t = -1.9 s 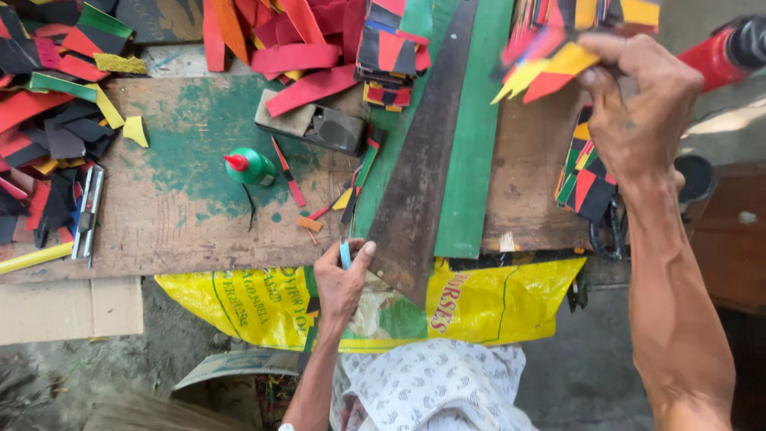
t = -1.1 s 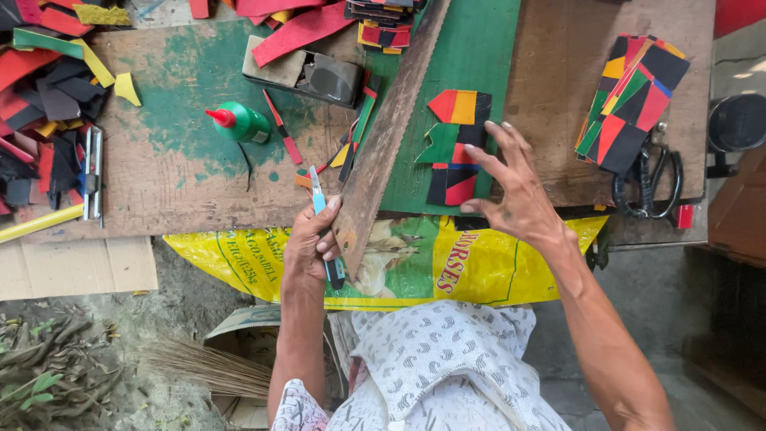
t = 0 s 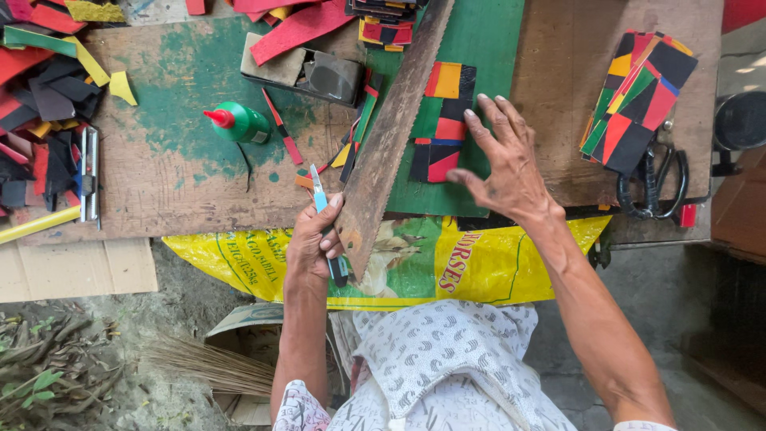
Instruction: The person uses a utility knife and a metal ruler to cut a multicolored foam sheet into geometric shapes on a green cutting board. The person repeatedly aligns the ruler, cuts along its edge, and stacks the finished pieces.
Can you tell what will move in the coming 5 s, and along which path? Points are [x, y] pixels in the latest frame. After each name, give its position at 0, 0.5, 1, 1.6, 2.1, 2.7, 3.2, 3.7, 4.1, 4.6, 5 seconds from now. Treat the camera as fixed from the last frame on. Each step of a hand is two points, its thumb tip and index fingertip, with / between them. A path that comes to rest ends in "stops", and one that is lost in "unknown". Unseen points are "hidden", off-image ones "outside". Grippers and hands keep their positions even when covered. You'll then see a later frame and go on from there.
light blue utility knife: [322, 207] [323, 207] [391, 251] [393, 241] stops
dark tapered metal saw blade (ruler): [389, 138] [390, 142] [461, 147] [451, 150] stops
multicolored patchwork foam sheet: [443, 122] [446, 114] [423, 107] stops
left hand: [333, 198]/[339, 201] [334, 199]/[339, 204] [410, 241]/[415, 243] [410, 229]/[413, 228] stops
right hand: [448, 177]/[466, 113] [450, 177]/[457, 123] [502, 98]/[511, 70] [448, 105]/[449, 74] [443, 104]/[447, 72] [442, 102]/[446, 71] [443, 101]/[446, 70] [447, 103]/[445, 70] [447, 104]/[445, 70] [447, 103]/[446, 70] [432, 126]/[444, 69]

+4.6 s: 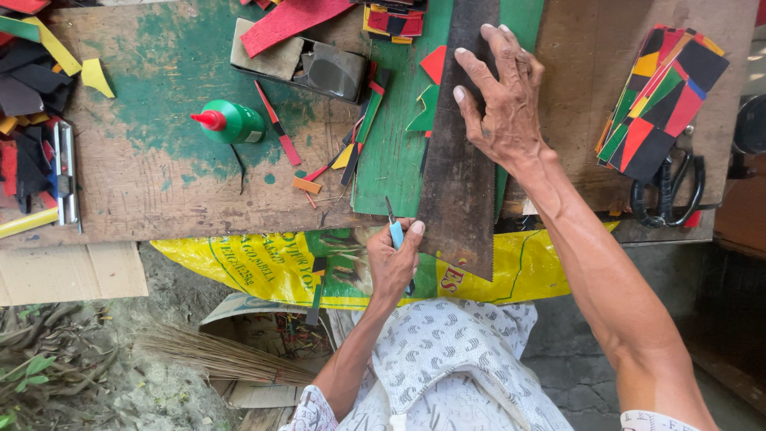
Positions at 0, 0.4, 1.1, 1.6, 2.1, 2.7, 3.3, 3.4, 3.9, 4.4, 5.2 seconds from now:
light blue utility knife: [396, 235] [396, 233] [365, 216] [437, 93] [447, 77] [445, 79] [442, 105] [439, 119] [439, 139] [431, 191] [337, 154]
dark tapered metal saw blade (ruler): [463, 144] [462, 141] [475, 109] stops
left hand: [419, 225]/[420, 225] [419, 223]/[420, 227] [372, 207]/[378, 197] [439, 96]/[442, 85] [450, 78]/[448, 69] [449, 85]/[445, 95] [443, 120]/[443, 120] [440, 133]/[439, 135] [441, 156]/[444, 155] [430, 211]/[431, 199] [335, 147]/[344, 139]
right hand: [460, 92]/[462, 55] [443, 119]/[459, 54] [446, 151]/[461, 61] [455, 163]/[461, 62] [455, 161]/[462, 62] [455, 161]/[458, 63] [462, 156]/[459, 63] [459, 157]/[459, 64] [451, 165]/[464, 58] [448, 168]/[464, 59] [444, 171]/[463, 59]

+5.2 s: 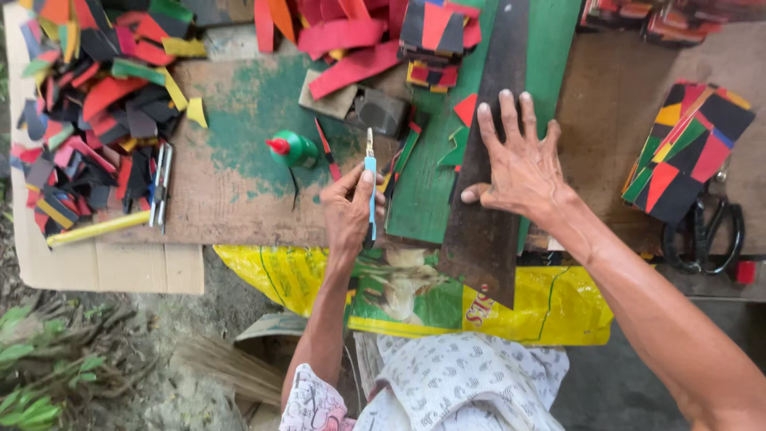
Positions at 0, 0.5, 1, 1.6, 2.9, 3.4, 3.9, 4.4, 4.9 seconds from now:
light blue utility knife: [371, 177] [363, 149] [375, 155] [363, 142] [361, 143] [378, 125] [380, 129] [358, 118] [369, 125]
left hand: [370, 171]/[379, 165] [365, 141]/[375, 165] [370, 146]/[379, 169] [365, 139]/[375, 164] [362, 137]/[374, 159] [373, 144]/[371, 151] [376, 142]/[374, 139] [366, 137]/[364, 135] [368, 139]/[366, 143]

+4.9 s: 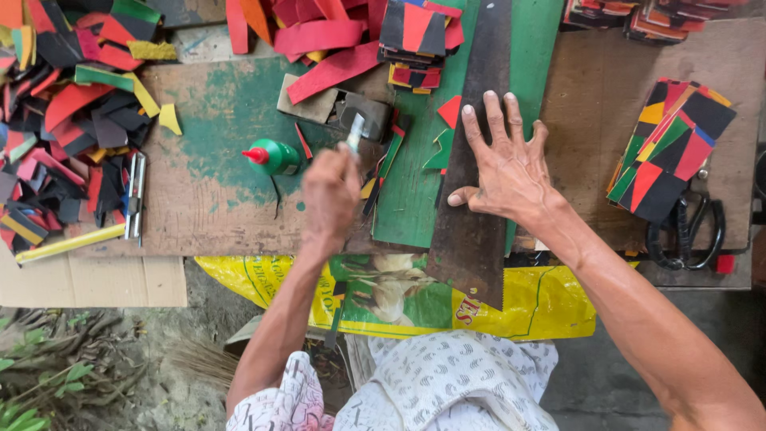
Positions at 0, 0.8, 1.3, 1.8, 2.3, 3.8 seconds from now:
light blue utility knife: [353, 139] [343, 134] [355, 139] [349, 156] [349, 179] [447, 128]
left hand: [352, 153]/[351, 157] [350, 156]/[348, 150] [355, 155]/[354, 157] [344, 146]/[357, 170] [342, 164]/[357, 188] [448, 134]/[451, 124]

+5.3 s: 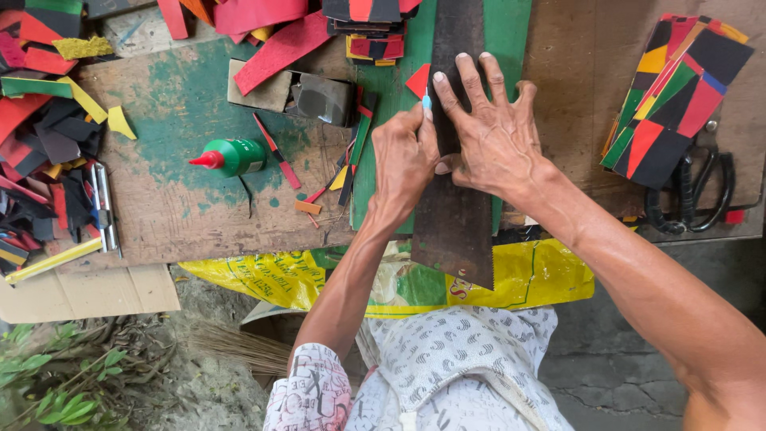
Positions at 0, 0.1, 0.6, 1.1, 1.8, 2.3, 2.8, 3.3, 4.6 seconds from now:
light blue utility knife: [426, 104] [424, 112] [420, 153] [421, 162] [420, 201] [410, 225] [421, 98] [424, 89] [420, 134]
left hand: [428, 110]/[427, 115] [427, 120]/[425, 123] [422, 162]/[422, 159] [423, 171]/[423, 170] [421, 210]/[421, 197] [406, 239]/[404, 224] [424, 102]/[427, 93] [424, 94]/[427, 88] [421, 146]/[420, 153]
right hand: [447, 171]/[438, 77] [450, 170]/[439, 79] [442, 180]/[438, 80] [441, 180]/[441, 74] [436, 184]/[445, 70] [435, 188]/[440, 73] [442, 176]/[439, 73] stops

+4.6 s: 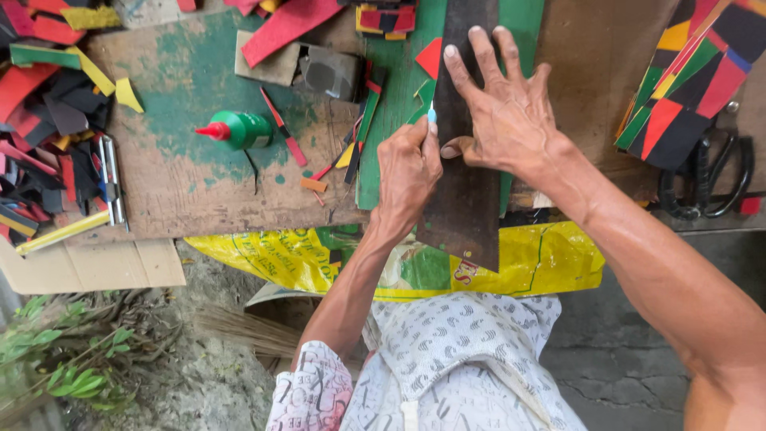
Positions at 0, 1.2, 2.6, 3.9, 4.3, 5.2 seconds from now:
light blue utility knife: [431, 117] [422, 205] [365, 235] [346, 219] [349, 217] [352, 219]
dark tapered metal saw blade (ruler): [467, 114] [467, 114] [448, 110] [435, 83] [440, 81] [443, 115]
multicolored patchwork foam sheet: [427, 92] [427, 92] hidden [727, 63] [739, 52] [740, 71]
left hand: [431, 129]/[431, 137] [422, 221]/[426, 212] [385, 219]/[390, 213] [368, 207]/[369, 203] [371, 207]/[372, 202] [374, 206]/[375, 208]
right hand: [453, 157]/[449, 52] [452, 156]/[455, 49] [487, 73]/[511, 14] [640, 69]/outside [692, 27]/outside outside

